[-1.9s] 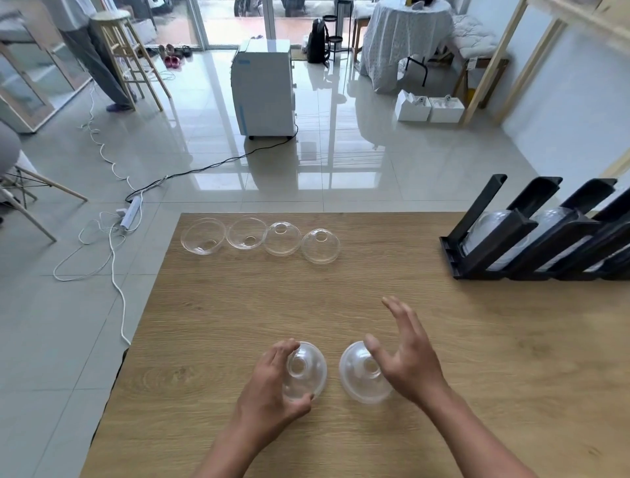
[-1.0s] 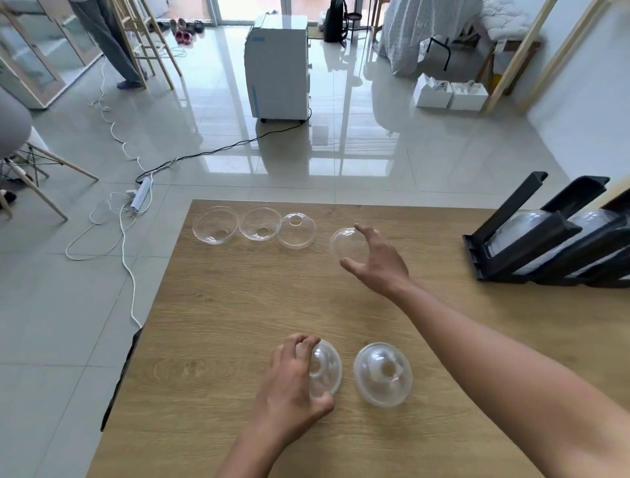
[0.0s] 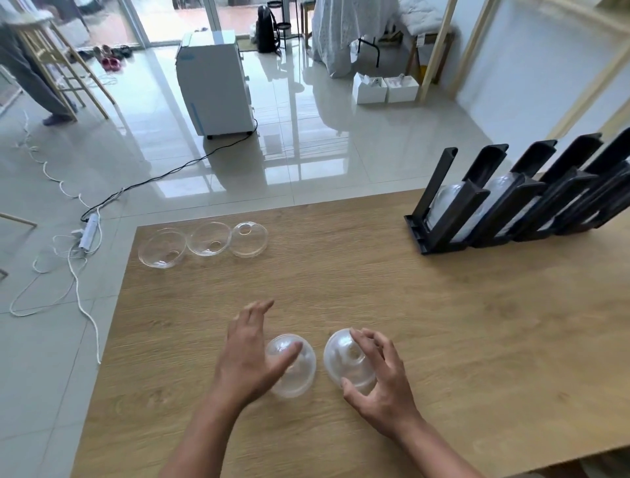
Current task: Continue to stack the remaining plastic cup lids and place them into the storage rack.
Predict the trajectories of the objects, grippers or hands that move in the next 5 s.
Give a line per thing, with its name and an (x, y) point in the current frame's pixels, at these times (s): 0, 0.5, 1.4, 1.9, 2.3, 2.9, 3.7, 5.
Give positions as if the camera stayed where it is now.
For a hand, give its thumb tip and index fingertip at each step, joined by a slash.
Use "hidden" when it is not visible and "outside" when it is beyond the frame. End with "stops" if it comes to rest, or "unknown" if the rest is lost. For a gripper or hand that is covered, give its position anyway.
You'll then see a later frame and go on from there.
clear plastic dome lid: (248, 239) (249, 237) (288, 354) hidden hidden hidden hidden hidden
clear plastic dome lid: (209, 239) (209, 239) (209, 239) (209, 239) (209, 239) (209, 239) (215, 242) (387, 348)
clear plastic dome lid: (162, 248) (162, 248) (162, 248) (162, 248) (162, 248) (162, 248) (162, 248) (256, 334)
left hand: (300, 343)/(272, 300) (260, 244)/(240, 207) (302, 387)/(283, 328) (303, 394)/(288, 338) (301, 392)/(286, 338) (294, 397)/(257, 334) (238, 358)/(202, 313) (290, 362)/(244, 311)
right hand: (343, 384)/(352, 331) (342, 391)/(348, 331) (346, 380)/(355, 329) (345, 383)/(354, 331) (345, 383)/(356, 329) (252, 274)/(259, 229) (201, 265)/(193, 230) (359, 370)/(395, 328)

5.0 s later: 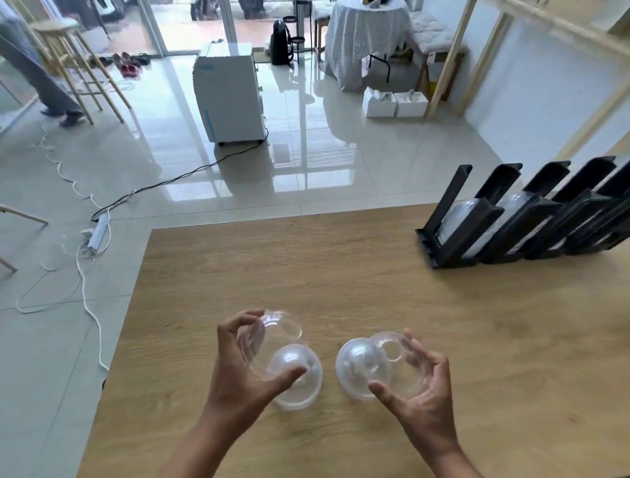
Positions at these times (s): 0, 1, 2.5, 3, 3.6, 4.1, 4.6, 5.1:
stack of clear dome lids: (362, 369) (370, 372) (377, 352) (407, 342) (511, 179) (502, 180) (492, 190) (482, 200)
stack of clear dome lids: (294, 376) (298, 375) (283, 347) stops
left hand: (304, 372)/(258, 318) (323, 400)/(281, 349) (381, 378)/(350, 324) (403, 371)/(385, 320) (504, 213)/(486, 164) (500, 196)/(480, 184) (483, 207)/(495, 209) (488, 200)/(487, 212)
right hand: (371, 383)/(408, 342) (361, 393)/(383, 345) (370, 374)/(387, 323) (402, 368)/(424, 311) (506, 197)/(539, 141) (503, 191)/(514, 151) (486, 202)/(496, 168) (481, 209)/(491, 187)

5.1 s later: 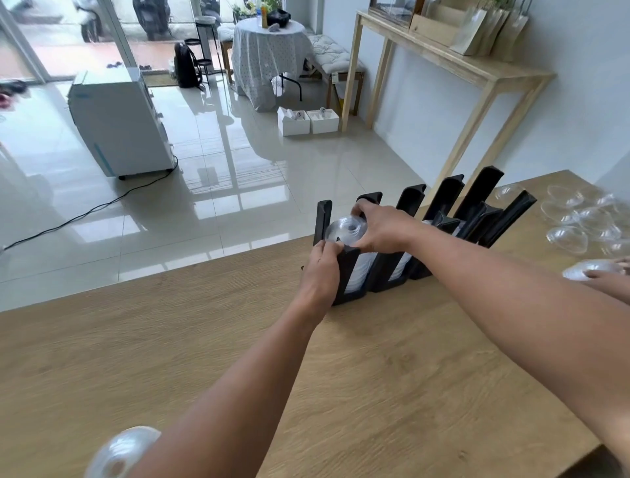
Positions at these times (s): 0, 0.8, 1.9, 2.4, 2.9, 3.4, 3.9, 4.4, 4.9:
stack of clear dome lids: (123, 458) (123, 458) (123, 458) (130, 473) (147, 467) (213, 445) (286, 417) (351, 364) (425, 239)
left hand: (339, 242)/(350, 249) (330, 232)/(353, 240) (87, 426)/(106, 391) outside/(103, 456) outside/(123, 450) outside/(192, 432) (261, 466)/(260, 404) (340, 404)/(339, 353) (401, 270)/(404, 240)
right hand: (339, 249)/(353, 220) (344, 256)/(355, 216) (243, 361)/(251, 315) outside/(147, 408) outside/(155, 418) outside/(226, 402) (262, 473)/(298, 374) (339, 412)/(361, 327) (422, 282)/(440, 201)

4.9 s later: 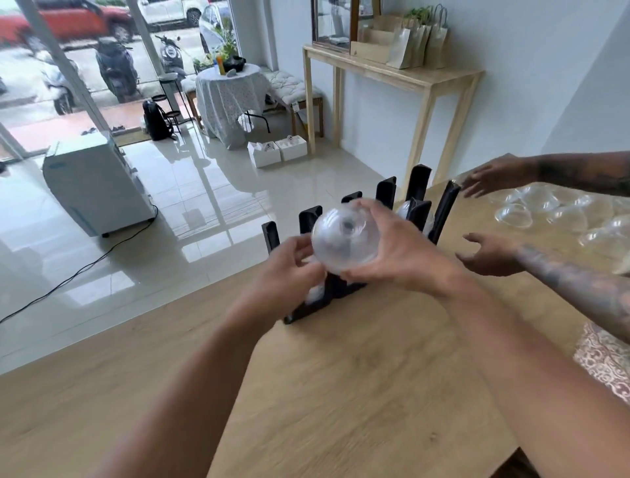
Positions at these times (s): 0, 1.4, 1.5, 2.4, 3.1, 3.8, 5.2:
stack of clear dome lids: (345, 239) (348, 213) (349, 214) (347, 231) stops
left hand: (324, 270)/(325, 243) (335, 206)/(330, 221) (335, 210)/(331, 224) (338, 194)/(328, 205) (362, 210)/(335, 221) (355, 210)/(333, 221) (363, 214)/(327, 225)
right hand: (341, 277)/(349, 204) (349, 240)/(349, 190) (349, 242)/(349, 192) (349, 258)/(352, 198) (354, 263)/(349, 261) (360, 263)/(362, 254) (367, 257)/(370, 245)

